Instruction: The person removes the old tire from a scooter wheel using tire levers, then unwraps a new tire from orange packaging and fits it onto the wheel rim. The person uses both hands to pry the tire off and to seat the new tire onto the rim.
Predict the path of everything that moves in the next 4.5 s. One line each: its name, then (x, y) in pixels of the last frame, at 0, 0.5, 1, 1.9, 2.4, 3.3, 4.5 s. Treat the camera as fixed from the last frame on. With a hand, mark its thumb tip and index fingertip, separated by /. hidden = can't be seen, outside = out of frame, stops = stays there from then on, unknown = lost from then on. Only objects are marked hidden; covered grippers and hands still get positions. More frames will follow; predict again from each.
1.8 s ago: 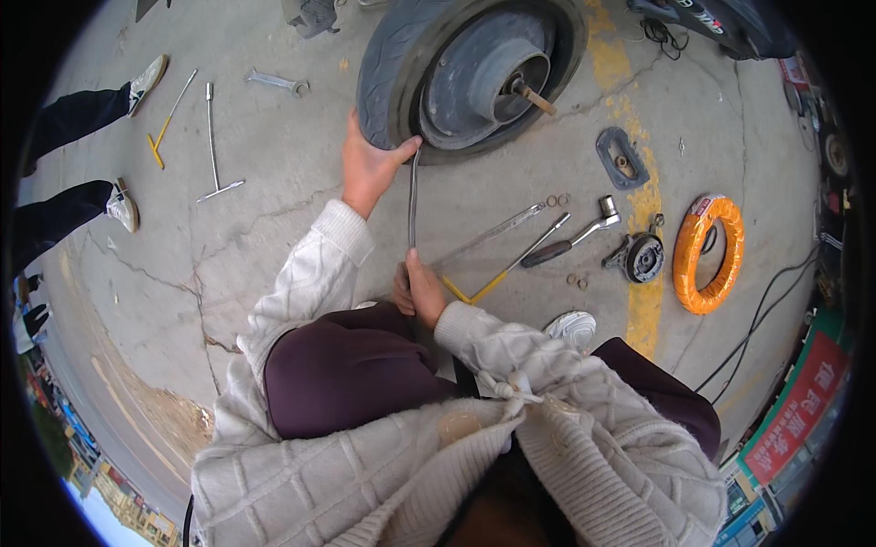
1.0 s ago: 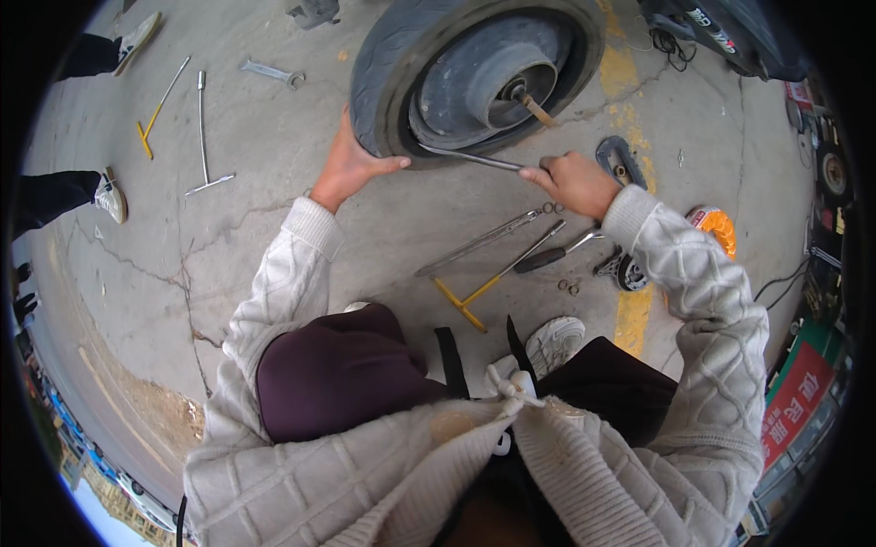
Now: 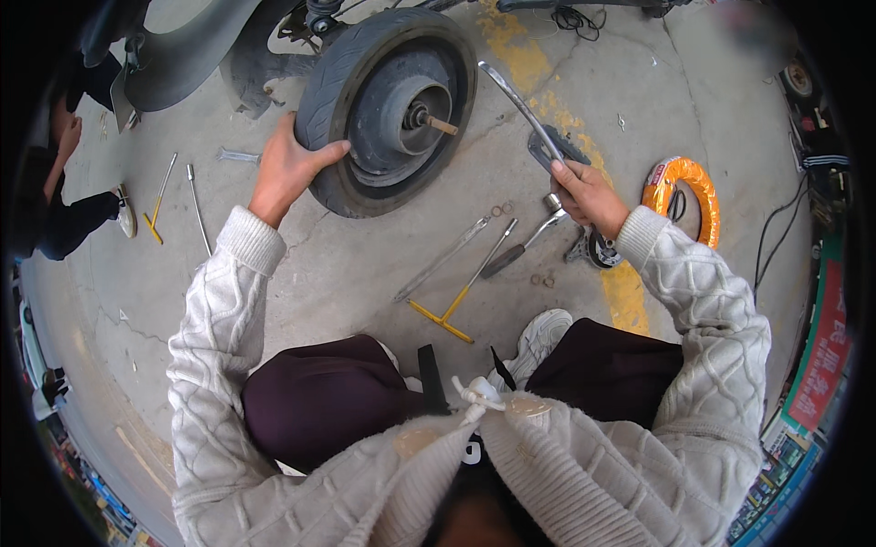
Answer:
worn black scooter tire: (387, 112) (383, 113) (407, 117) (476, 117) (477, 122) (477, 136) (472, 147)
black wheel rim with hub motor: (404, 115) (395, 118) (430, 126) (438, 116) (435, 127) (423, 144) (438, 101)
steel tire lever: (531, 120) (483, 208) (479, 39) outside (332, 30) (328, 58) (527, 151)
left hand: (346, 149)/(305, 123) (322, 109)/(294, 111) (390, 83)/(366, 96) (450, 99)/(450, 88) (467, 106)/(461, 89) (458, 104)/(451, 93) (434, 117)/(405, 86)
right hand: (556, 167)/(559, 197) (506, 222)/(486, 205) (534, 90)/(541, 80) outside (341, 43)/(346, 40) (358, 82)/(366, 73) (595, 226)/(578, 175)

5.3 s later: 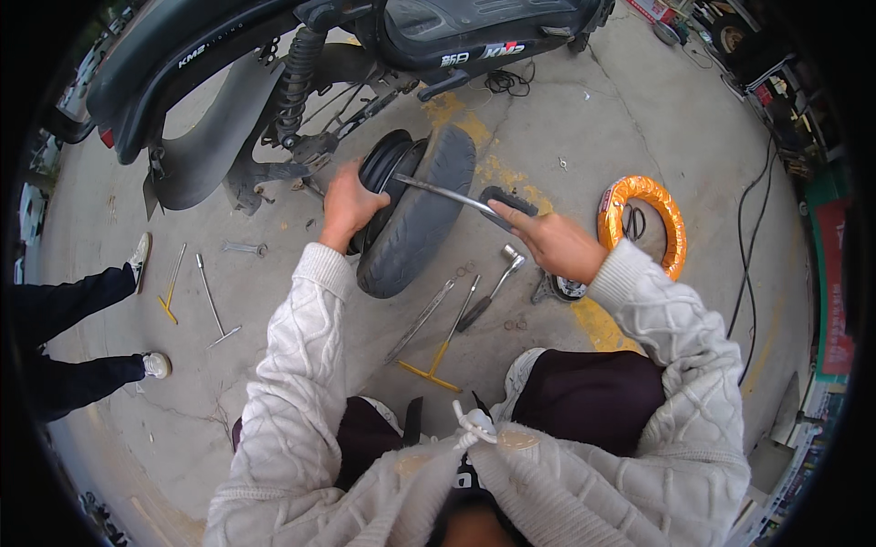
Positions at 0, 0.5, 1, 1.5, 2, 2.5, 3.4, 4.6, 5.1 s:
worn black scooter tire: (418, 212) (416, 209) (404, 211) (476, 234) (478, 236) (480, 228) (482, 230) (483, 227) (478, 224)
black wheel rim with hub motor: (387, 185) (376, 182) (367, 186) (356, 212) (353, 216) (356, 209) (364, 229) (357, 206) (350, 210)
steel tire lever: (468, 202) (450, 191) (444, 175) (534, 198) (534, 203) (541, 192) (538, 195) (539, 192) (530, 187)
left hand: (385, 199)/(362, 159) (361, 176)/(343, 140) (363, 177)/(339, 144) (347, 198)/(339, 156) (341, 225)/(336, 180) (345, 239)/(341, 196) (375, 277)/(377, 233) (339, 222)/(338, 176) (316, 230)/(319, 179)
right hand: (516, 238)/(491, 199) (500, 244)/(491, 203) (425, 186)/(423, 210) (511, 221)/(502, 229) (515, 223)/(503, 230) (523, 216)/(518, 229) (523, 221)/(513, 231) (523, 218)/(510, 228) (518, 212)/(505, 225)

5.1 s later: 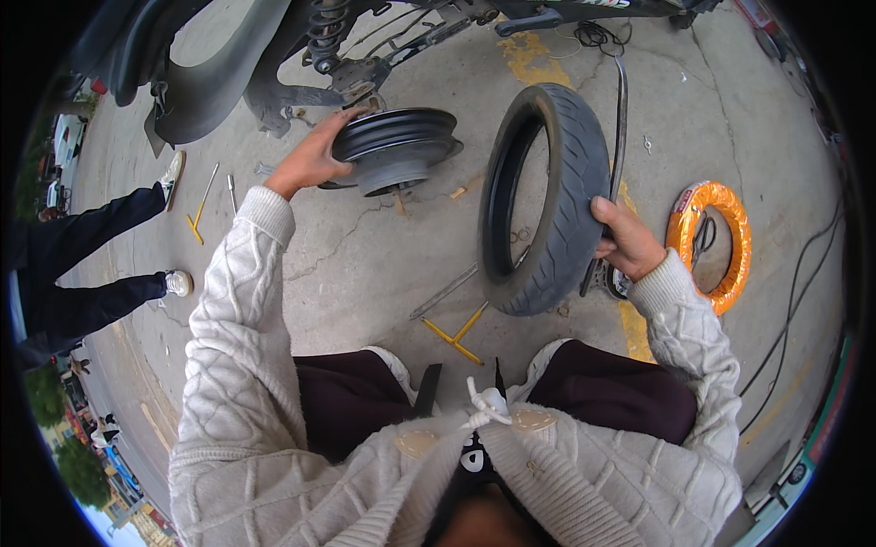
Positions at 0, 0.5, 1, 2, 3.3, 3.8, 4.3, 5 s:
worn black scooter tire: (545, 198) (536, 199) (540, 198) (539, 199) (746, 256) (736, 379) stops
black wheel rim with hub motor: (394, 149) (393, 149) (392, 154) (365, 156) (371, 164) stops
steel tire lever: (617, 171) (604, 172) (607, 165) (608, 170) (812, 327) (740, 318) (565, 154) (572, 109)
left hand: (352, 167)/(363, 108) (356, 169)/(353, 116) (354, 179)/(349, 126) (322, 169)/(305, 113) (324, 149)/(317, 76) (501, 223)/(533, 178) (638, 239)/(644, 212) (741, 337)/(778, 284)
right hand: (596, 199)/(576, 206) (578, 203)/(559, 203) (583, 197)/(562, 194) (583, 199)/(561, 194) (786, 333)/(773, 299) (725, 327)/(724, 336) (576, 166)/(575, 159) (689, 226)/(704, 222)

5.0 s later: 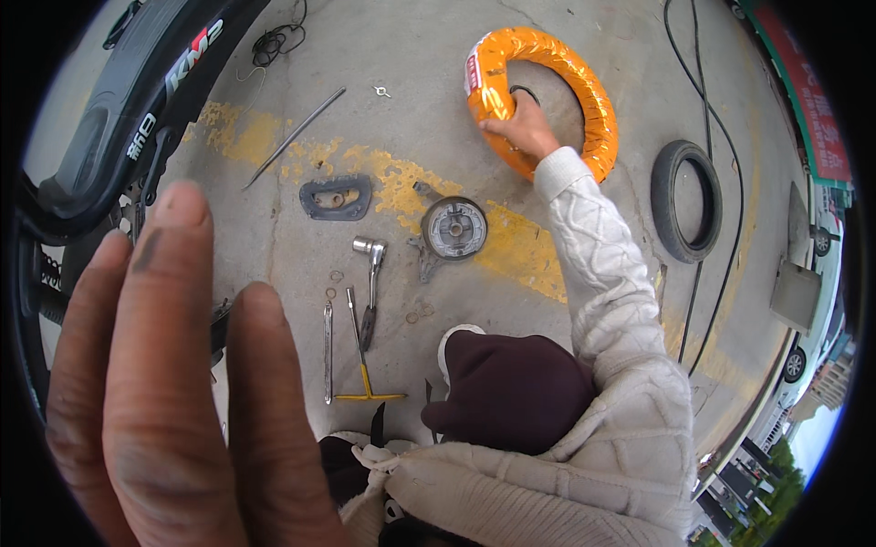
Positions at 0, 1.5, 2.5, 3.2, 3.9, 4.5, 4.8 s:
new tire in orange wrapping: (542, 107) (224, 258) (238, 315) (222, 303) (219, 316) (224, 312) (226, 315)
large dark scissors: (527, 100) (503, 117) (446, 146) (265, 339) (271, 355) (266, 368) (249, 364)
left hand: (354, 462)/(345, 359) (235, 343)/(175, 289) (215, 316)/(224, 269) (168, 334)/(181, 306) (182, 319)/(190, 288) (191, 318)/(195, 288) (199, 320)/(200, 288)
right hand: (485, 123)/(506, 101) (504, 120)/(499, 102) (442, 171)/(457, 126) (303, 351)/(274, 308) (288, 377)/(288, 316) (271, 378)/(286, 323) (243, 359)/(264, 297)

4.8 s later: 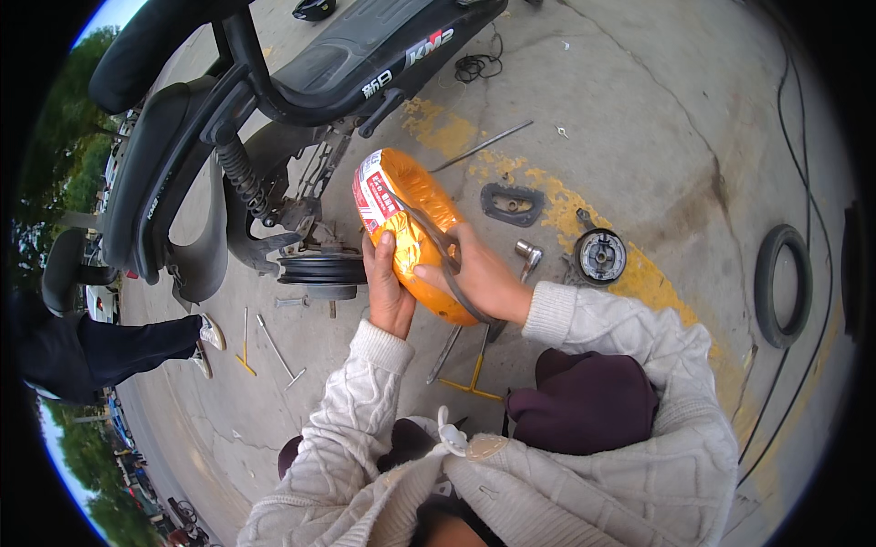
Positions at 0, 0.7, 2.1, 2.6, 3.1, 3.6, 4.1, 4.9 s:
new tire in orange wrapping: (418, 235) (425, 235) (425, 238) (422, 234) (426, 235) (439, 238) (449, 249) (481, 244)
large dark scissors: (445, 260) (447, 236) (669, 231) stops
left hand: (386, 233)/(388, 216) (384, 231)/(385, 213) (393, 223)/(384, 199) (383, 213)/(374, 190) (367, 172)/(375, 170) (373, 168)/(385, 163) (485, 208)/(448, 184) (425, 170)/(457, 170)
right hand: (418, 272)/(449, 240) (418, 244)/(442, 229) (426, 205)/(437, 207) (426, 224)/(416, 234) (413, 268)/(422, 233) (449, 283)/(451, 229) (432, 301)/(432, 256) (495, 252)/(496, 212)

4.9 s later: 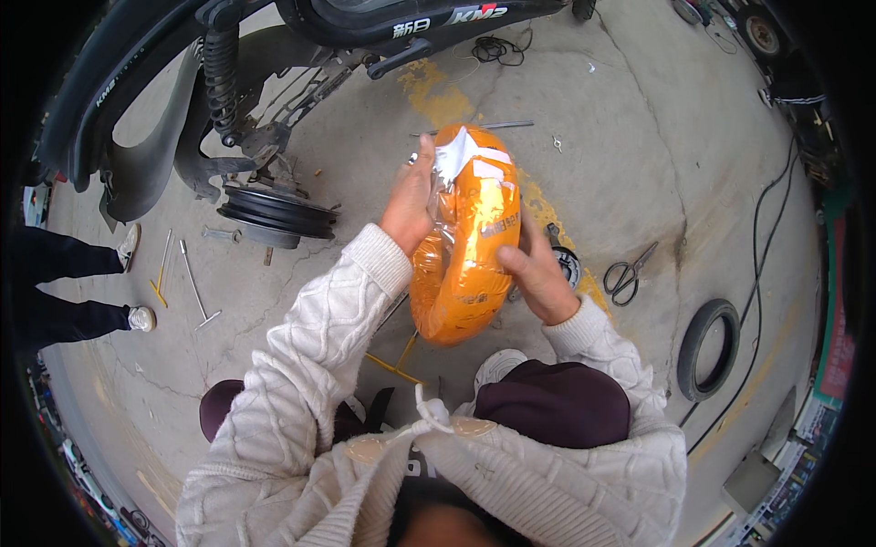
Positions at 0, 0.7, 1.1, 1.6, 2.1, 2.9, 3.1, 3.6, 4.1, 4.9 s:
new tire in orange wrapping: (465, 234) (475, 233) (439, 236) (456, 221) (435, 239) (434, 244) (437, 234) (413, 238) (421, 224) (379, 172)
left hand: (430, 136)/(459, 147) (465, 185)/(460, 186) (437, 174)/(453, 174) (411, 211)/(417, 185) (448, 222)/(451, 202) (416, 211)/(417, 200) (433, 218)/(448, 214) (422, 235)/(434, 213) (361, 156)/(407, 148) (384, 207)/(396, 161)
right hand: (490, 252)/(489, 206) (532, 198)/(489, 202) (491, 150)/(490, 162) (419, 218)/(410, 192) (470, 210)/(465, 203) (447, 227)/(433, 223) (452, 215)/(455, 188) (445, 224)/(459, 195) (454, 189)/(459, 175) (441, 183)/(449, 161)

